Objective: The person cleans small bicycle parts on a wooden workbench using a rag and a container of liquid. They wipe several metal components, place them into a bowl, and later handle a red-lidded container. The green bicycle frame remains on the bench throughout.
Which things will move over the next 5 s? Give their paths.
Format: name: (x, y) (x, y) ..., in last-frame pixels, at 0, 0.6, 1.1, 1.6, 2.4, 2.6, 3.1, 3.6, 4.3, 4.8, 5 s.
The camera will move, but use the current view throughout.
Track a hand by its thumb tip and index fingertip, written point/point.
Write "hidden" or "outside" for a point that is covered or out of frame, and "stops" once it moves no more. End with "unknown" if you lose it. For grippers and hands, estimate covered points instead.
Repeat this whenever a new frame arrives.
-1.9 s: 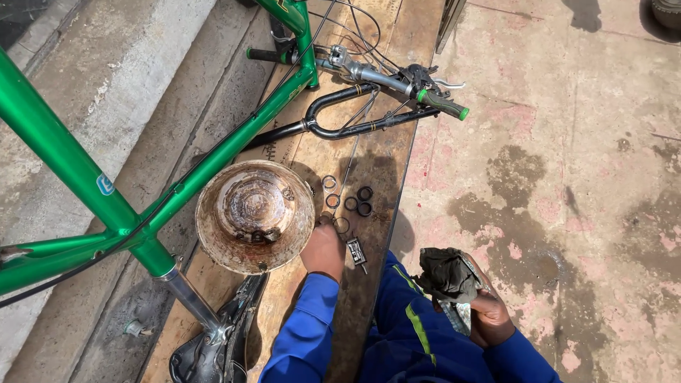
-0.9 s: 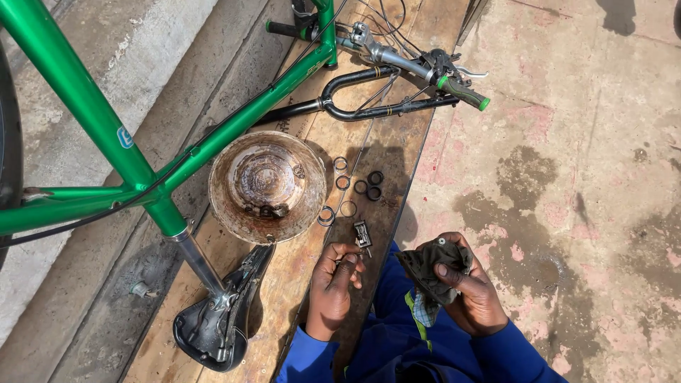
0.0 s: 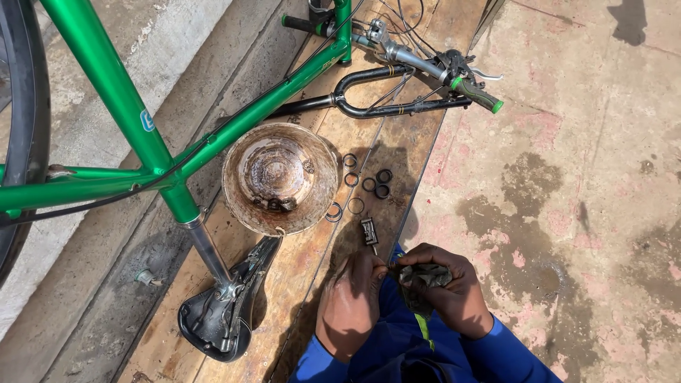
dirty grey-green rag: (426, 279) (417, 289) (443, 256) (414, 281) (411, 277) (407, 275) (414, 296) (405, 282) (427, 288) (383, 305) (402, 295)
round silver metal cap: hidden hidden hidden hidden hidden hidden hidden hidden (351, 296) (368, 290) (376, 288)
small metal bolt: hidden hidden hidden hidden hidden hidden hidden hidden (335, 262) (356, 273) (347, 270)
left hand: (376, 271)/(380, 270) (386, 282)/(385, 282) (368, 274)/(380, 276) (389, 283)/(385, 284) (383, 283)/(380, 283) (382, 279)/(375, 276) (389, 281)/(382, 289) (389, 293)/(392, 300) (332, 270)/(356, 266) (349, 269)/(375, 264) (340, 273)/(346, 268)
right hand: (409, 280)/(402, 263) (400, 280)/(412, 292) (422, 246)/(431, 273) (395, 270)/(401, 285) (389, 265)/(396, 281) (387, 268)/(396, 280) (386, 270)/(385, 277) (382, 269)/(376, 264) (402, 287)/(403, 275) (378, 314)/(362, 291) (378, 297)/(385, 288)

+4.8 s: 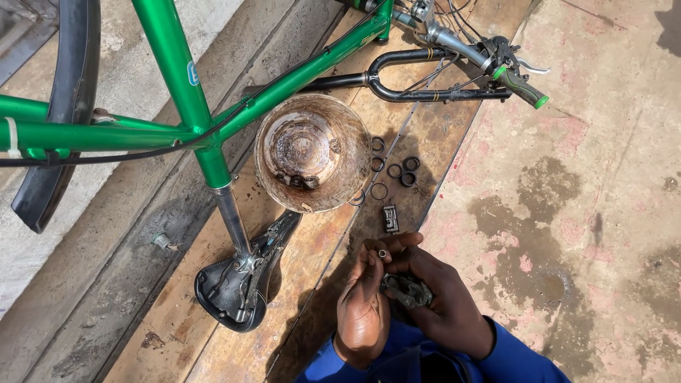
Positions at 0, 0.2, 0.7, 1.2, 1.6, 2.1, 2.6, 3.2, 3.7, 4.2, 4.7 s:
dirty grey-green rag: (405, 290) (424, 282) (433, 276) (435, 276) (427, 272) (426, 271) (428, 271) (436, 269) (442, 262) (439, 267) (438, 268)
round silver metal cap: (391, 274) (398, 272) (401, 261) (402, 258) (399, 256) (395, 253) (386, 251) (399, 258) (408, 257) hidden hidden
left hand: (377, 250)/(403, 247) (364, 253)/(370, 249) (396, 266)/(399, 274) (398, 265)/(401, 255) (398, 281)/(404, 268) (390, 253)/(397, 259) (381, 252)/(386, 261) (400, 263)/(398, 268) (411, 264)/(406, 265) (393, 270)/(400, 254) (400, 268)/(406, 253)
right hand: (399, 298)/(384, 274) (400, 282)/(407, 274) (412, 274)/(412, 265) (413, 267)/(419, 268) (410, 267)/(411, 265) (409, 262)/(403, 257) (401, 271)/(410, 264) (412, 261)/(420, 262) (417, 258)/(424, 258) stops

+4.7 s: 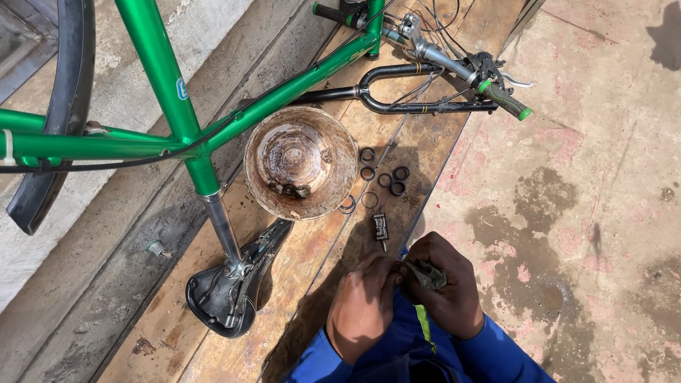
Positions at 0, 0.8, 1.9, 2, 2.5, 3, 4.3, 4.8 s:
dirty grey-green rag: (425, 276) (406, 277) (419, 269) (424, 269) (409, 253) (355, 228) (325, 242) (325, 242)
round silver metal cap: hidden hidden (390, 255) (390, 256) (370, 258) hidden hidden hidden
left hand: (390, 275)/(396, 261) (386, 271)/(395, 270) (392, 261)/(398, 251) (387, 264)/(397, 259) (370, 259)/(372, 267) (349, 242)/(350, 256) (390, 244)/(394, 251) (373, 258)/(369, 261)
right hand: (406, 268)/(409, 270) (400, 270)/(396, 266) (402, 254)/(408, 258) (400, 260)/(407, 264) (396, 244)/(404, 244) (369, 234)/(367, 206) (427, 176)/(417, 169) (408, 152)/(403, 143)

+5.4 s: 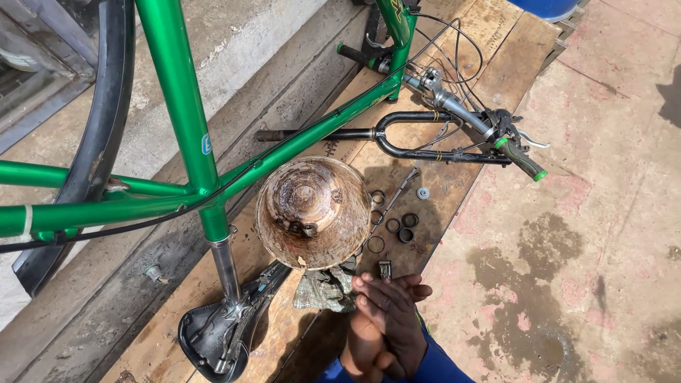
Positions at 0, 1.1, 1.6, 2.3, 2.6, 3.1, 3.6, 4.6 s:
small metal bolt: hidden hidden hidden (400, 318) (383, 377) outside hidden hidden
left hand: (364, 284)/(392, 275) (427, 321)/(426, 313) (394, 308)/(398, 301) (348, 349)/(351, 348) outside outside outside outside
right hand: (374, 351)/(349, 294) (383, 273)/(408, 278) (382, 284)/(369, 271) (400, 305)/(398, 305) (386, 342)/(383, 335) outside outside outside

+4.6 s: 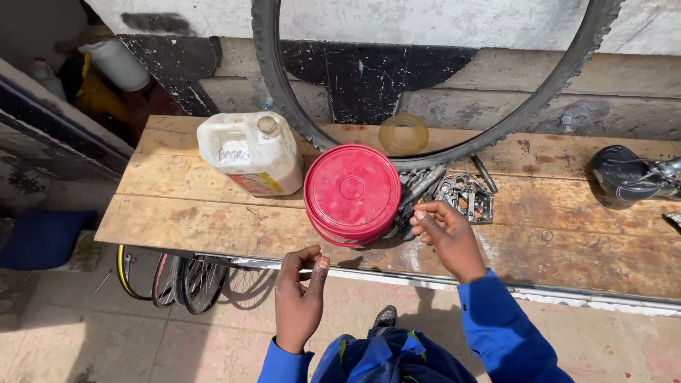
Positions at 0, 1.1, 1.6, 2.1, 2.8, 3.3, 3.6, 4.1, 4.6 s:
red-lidded plastic tub: (352, 195) (444, 248) (594, 343) outside outside outside outside outside outside
right hand: (419, 215)/(415, 213) (524, 273)/(524, 262) outside outside outside outside outside outside outside

